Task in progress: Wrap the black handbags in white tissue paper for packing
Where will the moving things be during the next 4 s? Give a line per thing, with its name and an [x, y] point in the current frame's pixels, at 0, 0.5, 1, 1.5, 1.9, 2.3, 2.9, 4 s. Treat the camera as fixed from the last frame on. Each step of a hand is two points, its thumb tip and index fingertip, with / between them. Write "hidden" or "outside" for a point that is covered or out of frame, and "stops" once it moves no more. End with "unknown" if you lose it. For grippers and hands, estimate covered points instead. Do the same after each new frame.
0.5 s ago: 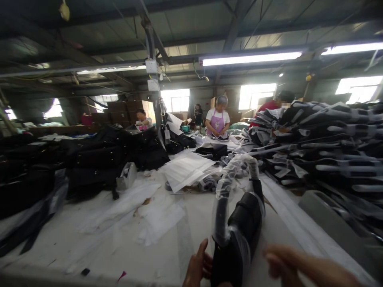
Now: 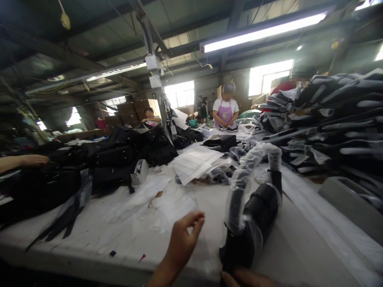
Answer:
translucent white tissue sleeve: hidden [181, 213] [170, 215] [183, 268] outside outside outside [217, 271]
left hand: [201, 218]/[203, 216] [185, 202]/[182, 205] [180, 196]/[179, 196] [191, 249]/[183, 257] outside outside [218, 276]/outside [215, 259]/[215, 256]

